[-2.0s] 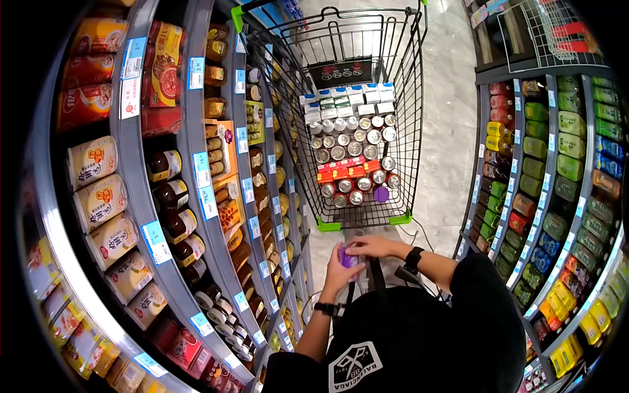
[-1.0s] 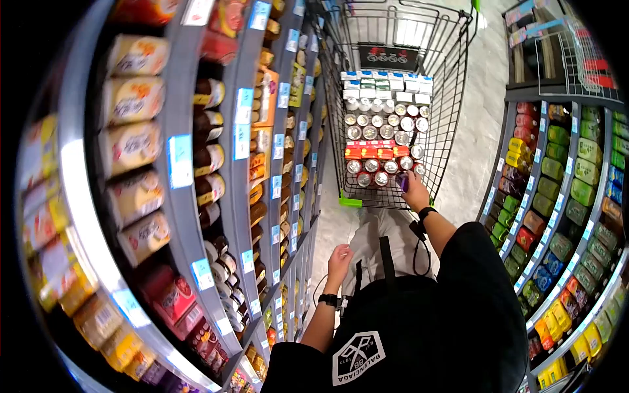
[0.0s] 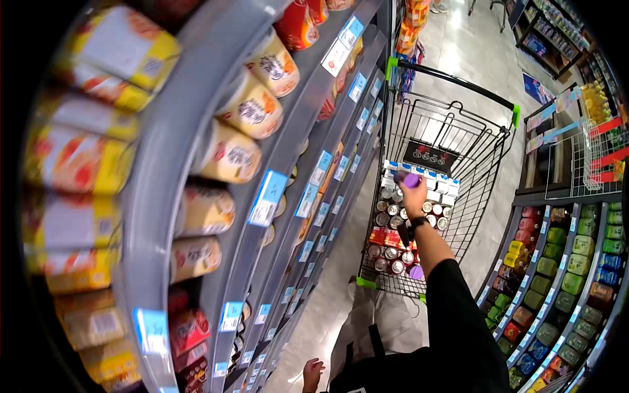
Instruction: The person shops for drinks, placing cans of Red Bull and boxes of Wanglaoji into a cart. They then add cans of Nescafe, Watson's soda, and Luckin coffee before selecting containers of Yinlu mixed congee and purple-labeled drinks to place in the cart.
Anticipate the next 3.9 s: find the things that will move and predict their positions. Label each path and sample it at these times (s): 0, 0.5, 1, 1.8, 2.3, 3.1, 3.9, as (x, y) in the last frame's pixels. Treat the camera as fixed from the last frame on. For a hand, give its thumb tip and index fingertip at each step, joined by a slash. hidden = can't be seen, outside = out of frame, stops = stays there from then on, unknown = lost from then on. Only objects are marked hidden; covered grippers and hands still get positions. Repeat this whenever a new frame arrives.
purple congee can: (407, 180) (395, 159) stops

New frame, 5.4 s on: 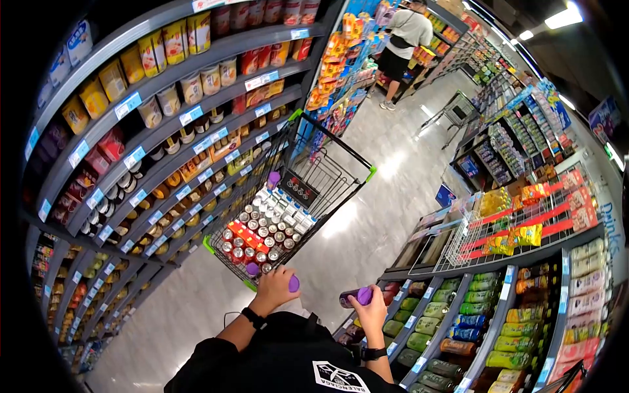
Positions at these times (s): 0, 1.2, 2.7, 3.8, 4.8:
purple congee can: (357, 297) (306, 194) (281, 184) stops
purple congee can: (289, 283) (257, 272) (291, 193) stops
left hand: (300, 290)/(292, 274) (267, 270)/(253, 269) (303, 222)/(291, 223) (262, 280)/(263, 280) (173, 224)/(165, 218)
right hand: (351, 295)/(371, 284) (304, 187)/(312, 189) (286, 197)/(294, 192) (290, 217)/(289, 216) (230, 208)/(229, 202)

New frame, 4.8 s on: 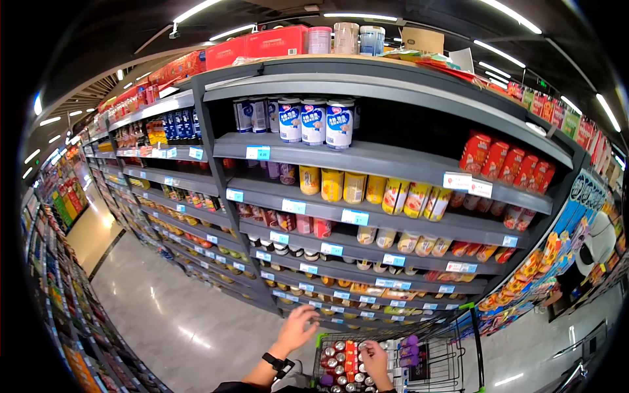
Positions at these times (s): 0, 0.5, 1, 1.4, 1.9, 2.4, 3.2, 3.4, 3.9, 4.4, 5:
yellow congee can: (310, 180) (308, 179) (302, 189) (296, 190) (294, 189) (294, 242) (283, 361) (297, 370) (363, 363) (409, 377) (414, 376)
yellow congee can: (332, 185) (332, 185) (330, 185) (329, 185) (343, 223) (377, 313) (410, 376) (405, 373) (406, 366) stops
left hand: (318, 322)/(317, 313) (307, 181)/(301, 163) (310, 191)/(288, 174) (307, 194)/(283, 174) (306, 194)/(281, 174) (306, 254)/(294, 226) (286, 366)/(281, 359) (297, 376)/(293, 369) (348, 374)/(347, 358) (337, 369)/(336, 360) (323, 361)/(325, 354)
right hand: (363, 345)/(366, 340) (339, 242)/(342, 230) (323, 181)/(337, 166) (318, 182)/(335, 166) (331, 230)/(356, 219) (371, 313)/(391, 311) (408, 369)/(415, 376) (406, 366)/(410, 374) (373, 362)/(367, 357) (402, 374)/(407, 382) (406, 378)/(407, 382)

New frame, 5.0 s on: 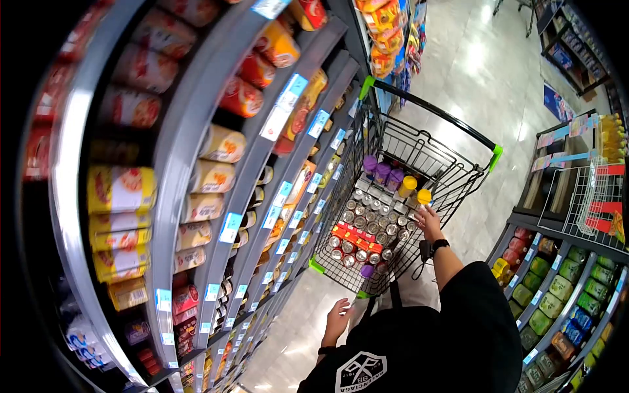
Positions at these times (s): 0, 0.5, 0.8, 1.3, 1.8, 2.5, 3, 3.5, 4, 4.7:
yellow congee can: (128, 293) (128, 293) (128, 293) (128, 293) (128, 293) (134, 298) (141, 323) (137, 319) (130, 292) (132, 292)
left hand: (352, 308)/(346, 298) (340, 320)/(334, 313) (351, 329)/(347, 325) (354, 326)/(352, 323) (322, 303)/(323, 298) (123, 302)/(113, 311) (133, 326)/(131, 346) (131, 325)/(130, 341) (117, 299)/(114, 300) (122, 301)/(99, 298)
right hand: (420, 208)/(425, 202) (417, 207)/(419, 205) (418, 192)/(421, 195) (411, 193)/(424, 190) (389, 201)/(390, 198) (135, 301)/(118, 293) (118, 294)/(97, 281) (114, 291)/(96, 279) (108, 275)/(89, 254) (112, 267)/(108, 259)

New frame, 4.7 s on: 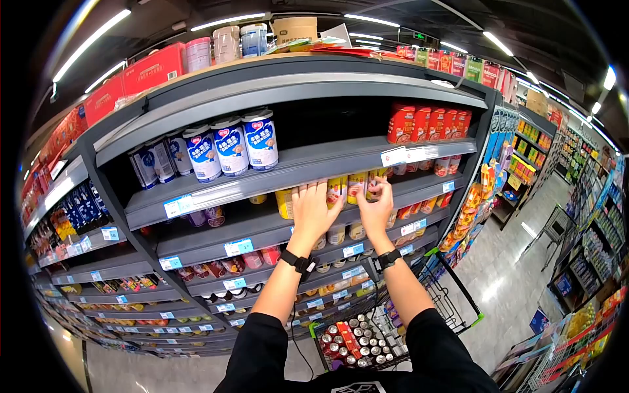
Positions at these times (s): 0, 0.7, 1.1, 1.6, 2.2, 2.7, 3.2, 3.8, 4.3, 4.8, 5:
yellow and white congee can: (335, 191) (340, 187) (341, 188) (345, 210) (333, 371) (325, 388) (363, 361) (393, 319) (381, 319) stops
yellow and white congee can: (357, 188) (363, 184) (372, 198) (400, 290) (426, 350) (394, 315) (383, 308) stops
left hand: (338, 196)/(326, 175) (351, 193)/(327, 176) (354, 197)/(332, 177) (358, 214)/(348, 198) (334, 376)/(338, 363) (337, 385)/(322, 379) (377, 359)/(358, 355) (374, 344)/(366, 340) (363, 365)/(356, 363) (348, 367)/(344, 364) (345, 371)/(340, 366)
right hand: (360, 186)/(374, 185) (362, 184)/(367, 170) (360, 197)/(383, 187) (399, 287)/(420, 276) (425, 343)/(439, 339) (395, 305)/(402, 313) (381, 321)/(380, 319) (399, 311)/(400, 314) (386, 318)/(389, 316) (410, 334)/(412, 333) (423, 338)/(424, 338)

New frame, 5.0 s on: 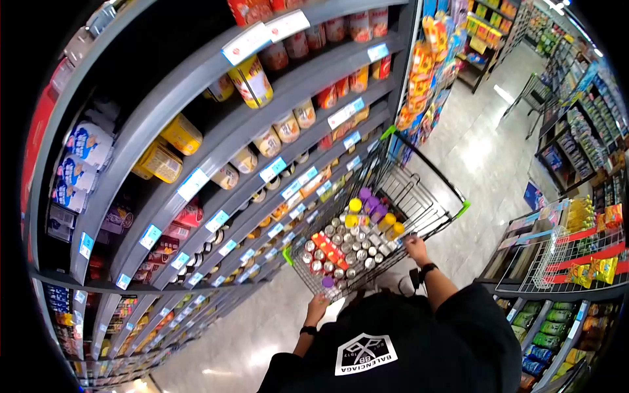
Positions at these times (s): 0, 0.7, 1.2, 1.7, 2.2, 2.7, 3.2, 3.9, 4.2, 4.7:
white-lidded pink congee can: (378, 22) (378, 22) (381, 19) (367, 23) (362, 24) (409, 161) (429, 192) (387, 221) (383, 239) (383, 231)
white-lidded pink congee can: (360, 27) (360, 27) (360, 27) (360, 27) (360, 27) (346, 29) (386, 62) (375, 315) (371, 338) (359, 330)
left hand: (329, 296)/(325, 291) (336, 295)/(330, 291) (360, 268)/(350, 264) (381, 230)/(373, 223) (365, 47)/(348, 32) (361, 30)/(329, 30) (379, 61)/(373, 52) (386, 310)/(366, 313) (384, 331)/(366, 337) (373, 326)/(357, 327)
right hand: (404, 239)/(404, 239) (381, 183)/(381, 177) (363, 23)/(395, 4) (361, 23)/(383, 4) (373, 30)/(370, 9) (411, 165)/(410, 148) (431, 199)/(429, 179) (383, 224)/(387, 214) (380, 234)/(380, 228) (379, 229)/(382, 218)

